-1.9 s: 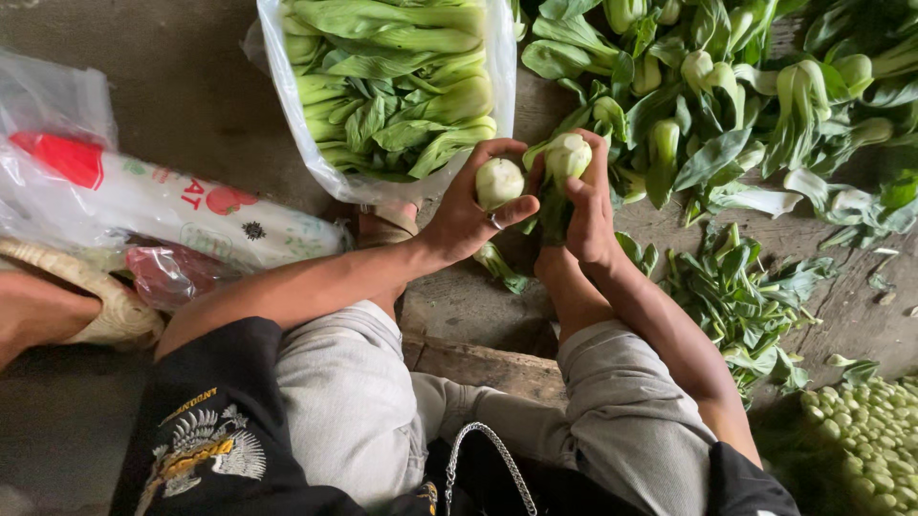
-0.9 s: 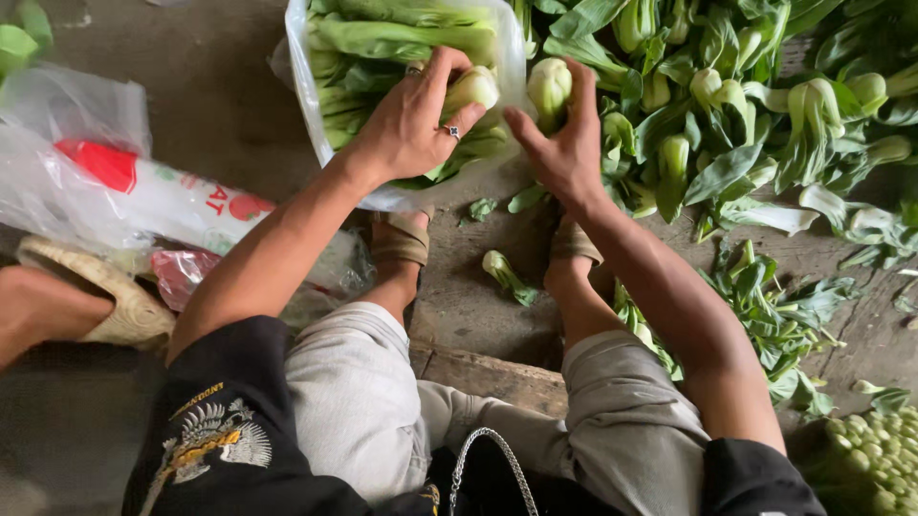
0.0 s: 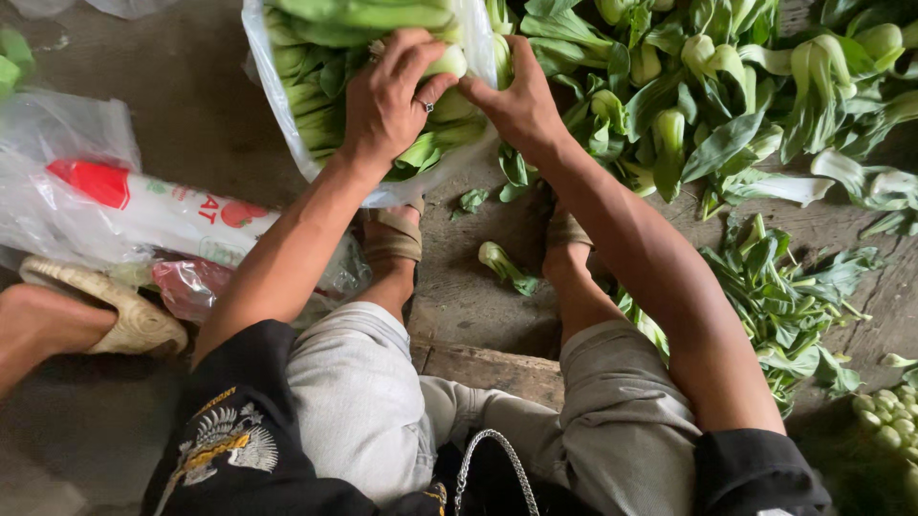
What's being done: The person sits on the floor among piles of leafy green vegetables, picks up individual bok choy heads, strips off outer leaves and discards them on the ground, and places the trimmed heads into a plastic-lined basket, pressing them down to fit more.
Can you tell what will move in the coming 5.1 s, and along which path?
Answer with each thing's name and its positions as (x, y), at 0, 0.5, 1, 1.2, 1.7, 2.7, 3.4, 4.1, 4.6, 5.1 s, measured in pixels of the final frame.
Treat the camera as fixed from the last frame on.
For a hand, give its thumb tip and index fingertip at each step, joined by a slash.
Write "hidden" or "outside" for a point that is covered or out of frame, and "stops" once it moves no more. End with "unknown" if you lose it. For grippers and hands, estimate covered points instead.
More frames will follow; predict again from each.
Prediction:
plump green bok choy head: (499, 57) (500, 70) outside outside (491, 9) outside outside (651, 32) (409, 105) (433, 152)
left hand: (457, 77)/(438, 44) (433, 81)/(428, 53) (454, 65)/(445, 32) (444, 94)/(437, 53) (475, 98)/(449, 48) (495, 36)/outside (485, 63)/(471, 2) (445, 58)/(448, 16) (412, 113)/(431, 66) (415, 160)/(436, 135)
right hand: (463, 83)/(492, 41) (463, 91)/(491, 52) (476, 34)/outside (490, 28)/outside (479, 39)/outside (490, 5)/outside (501, 17)/outside (670, 39)/(659, 13) (503, 166)/(523, 124) (474, 147)/(477, 147)

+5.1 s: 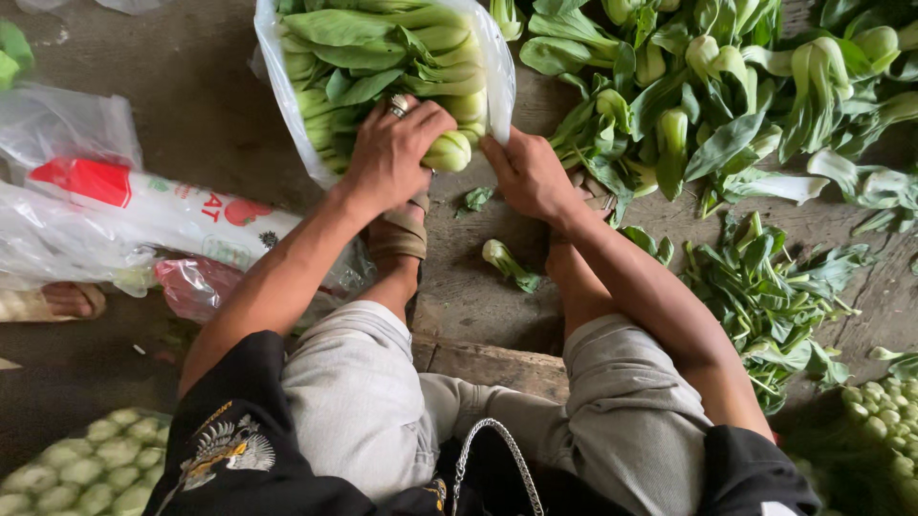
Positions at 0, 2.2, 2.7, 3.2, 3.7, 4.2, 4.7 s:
plump green bok choy head: (445, 149) (479, 162) (479, 162) (479, 162) hidden hidden hidden
small slender bok choy: hidden hidden (510, 174) (513, 197) stops
long-stalked bok choy: hidden hidden hidden (684, 72) (603, 78) (556, 98) (556, 98)
left hand: (425, 157)/(447, 132) (484, 214)/(494, 206) (513, 217)/(521, 199) (498, 223)/(497, 217) (462, 205)/(463, 188) (400, 289)/(419, 262) (408, 275)/(414, 253)

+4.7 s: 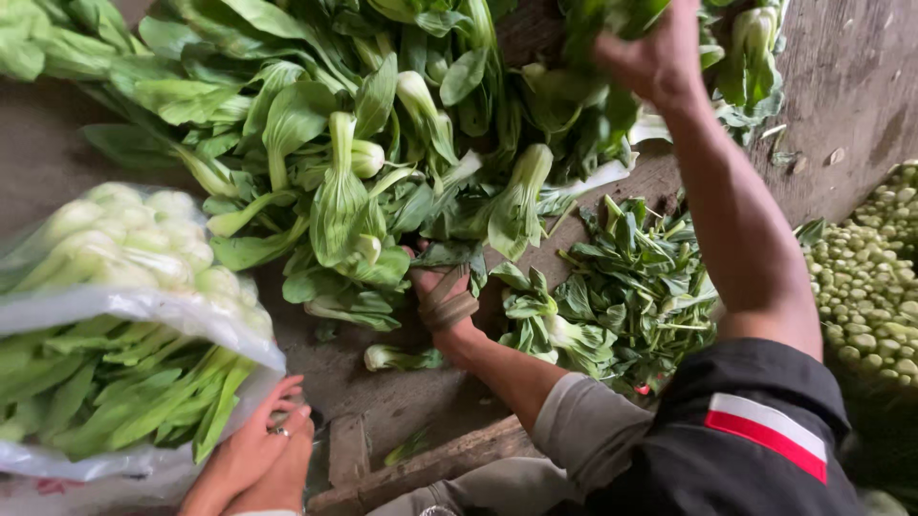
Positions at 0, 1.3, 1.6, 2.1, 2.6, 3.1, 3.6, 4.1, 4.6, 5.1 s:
large white-based bok choy: hidden (440, 224) (370, 206) (328, 157) (380, 284) (346, 340) (360, 350) (346, 353) (351, 299) (348, 305)
leafy round-based bok choy: hidden (500, 311) (403, 330) (403, 330) (403, 330) (448, 193) (528, 241) (593, 300) (371, 434) (376, 409)
left hand: (303, 412)/(302, 380) (371, 330)/(357, 284) (399, 332)/(407, 317) (355, 311)/(366, 299) (417, 316)/(396, 259) (382, 383)/(354, 327) (388, 394)/(369, 317) (365, 391)/(349, 307) (375, 331)/(330, 276) (367, 341)/(319, 277)
right hand: (411, 237)/(423, 217) (476, 192)/(485, 152) (495, 196)/(520, 174) (347, 189)/(318, 141) (376, 314)/(382, 254) (431, 158)/(468, 142) (544, 228)/(563, 197) (659, 295)/(651, 220) (406, 380)/(401, 296) (394, 377)/(409, 301)

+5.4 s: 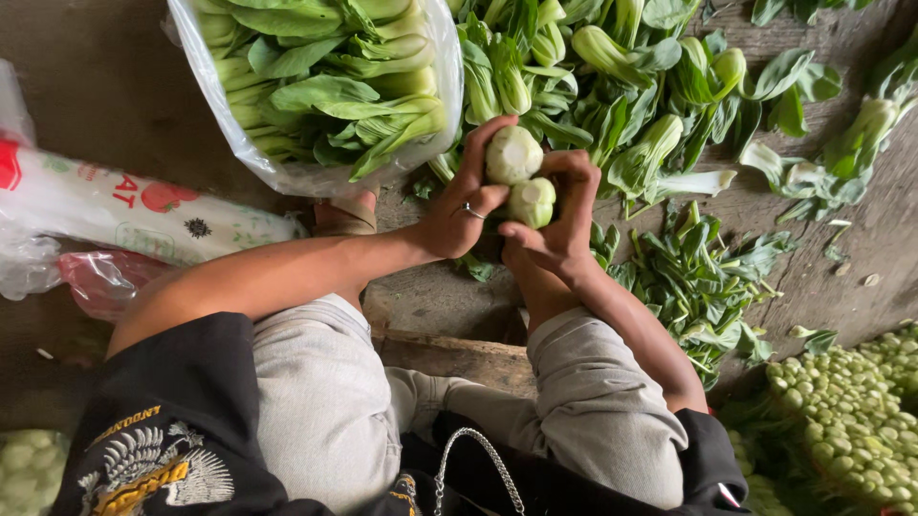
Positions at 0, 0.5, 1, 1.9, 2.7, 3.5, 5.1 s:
large white-based bok choy: (512, 155) (563, 133) (557, 137) outside hidden outside hidden
leafy round-based bok choy: (531, 202) (525, 197) (520, 191) (245, 52) hidden outside outside
clear plastic bag of bok choy: (323, 79) (323, 79) (323, 79) (353, 37) (306, 29) (290, 31) (290, 31)
left hand: (504, 194)/(512, 120) (555, 124)/(579, 87) (531, 114)/(570, 104) outside outside (225, 75)/(178, 51) (257, 25)/outside
right hand: (502, 232)/(559, 156) (538, 236)/(614, 109) (541, 222)/(603, 111) (316, 74)/outside unknown

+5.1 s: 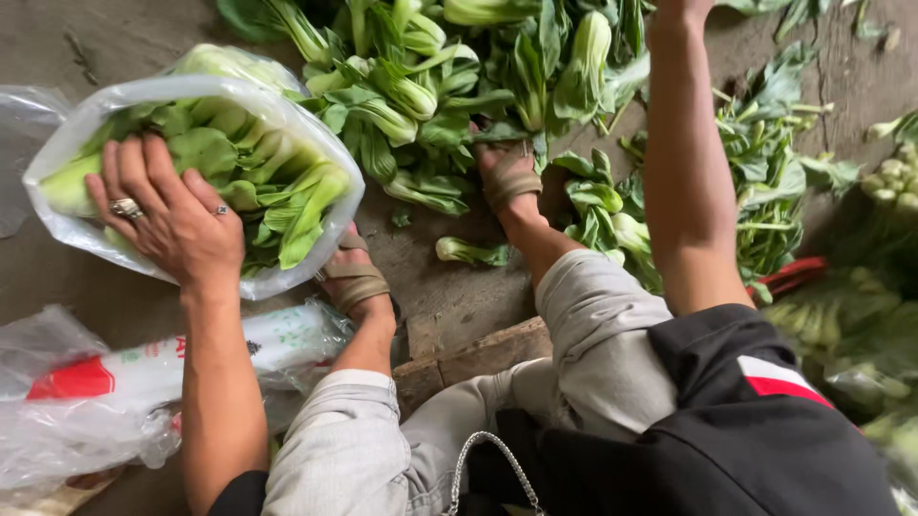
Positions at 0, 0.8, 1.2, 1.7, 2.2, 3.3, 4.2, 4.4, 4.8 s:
large broad-leafed bok choy: hidden outside (47, 240) (51, 178) (101, 167) stops
small light-green bok choy head: hidden hidden hidden hidden hidden (487, 3) (451, 185) (415, 177) (294, 136)
clear plastic bag of bok choy: (198, 172) (234, 164) (223, 162) (205, 154) (195, 181) stops
left hand: (188, 180)/(155, 143) (185, 58)/(153, 28) (176, 12)/outside outside (133, 86)/(119, 70) (462, 236)/(468, 219) (462, 204)/(439, 154) (439, 201)/(420, 163) (307, 157)/(252, 108)
right hand: (522, 46)/(530, 37) (427, 27)/outside (231, 119)/(168, 103) (212, 55)/(145, 24) (278, 63)/(234, 53) (497, 42)/outside (449, 211)/(437, 173) (459, 161)/(433, 130) (408, 121)/(401, 113)

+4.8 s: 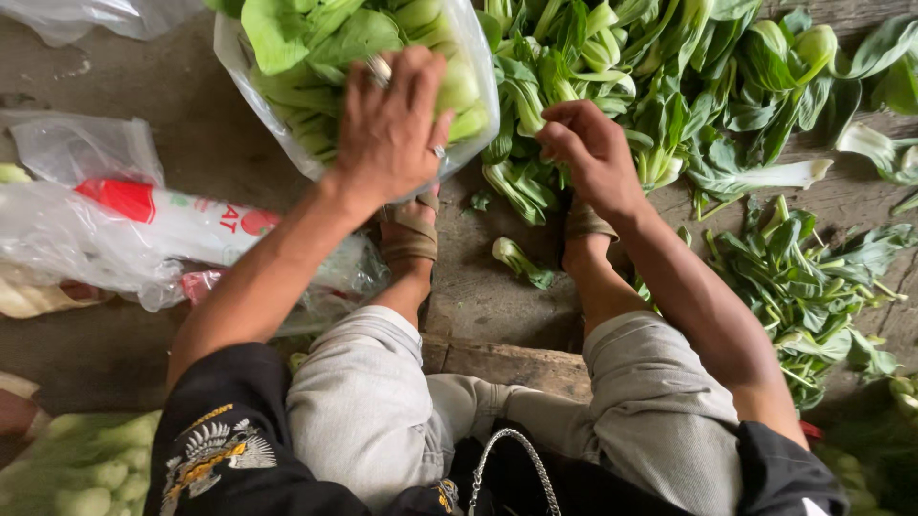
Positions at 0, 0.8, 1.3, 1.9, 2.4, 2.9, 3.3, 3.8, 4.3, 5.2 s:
small light-green bok choy head: (456, 89) (443, 111) (446, 113) (463, 111) (468, 113) hidden hidden hidden hidden hidden
clear plastic bag of bok choy: (359, 79) (364, 81) (363, 84) (365, 89) (365, 81) (364, 79) (348, 70) (360, 96) (379, 87) (353, 86)
left hand: (455, 113)/(444, 46) (445, 135)/(435, 88) (445, 126)/(442, 93) (457, 130)/(454, 99) (461, 147)/(456, 114) (462, 155)/(466, 121) (449, 174)/(456, 159) (427, 188)/(432, 168) (456, 180)/(434, 157) (407, 208)/(398, 198)
right hand: (552, 126)/(546, 115) (489, 101)/(505, 64) (488, 109)/(498, 62) (489, 120)/(496, 77) (511, 107)/(511, 91) (487, 128)/(508, 139) (445, 184)/(457, 173) (431, 275)/(431, 239) (481, 236)/(475, 215) (474, 227)/(476, 200)

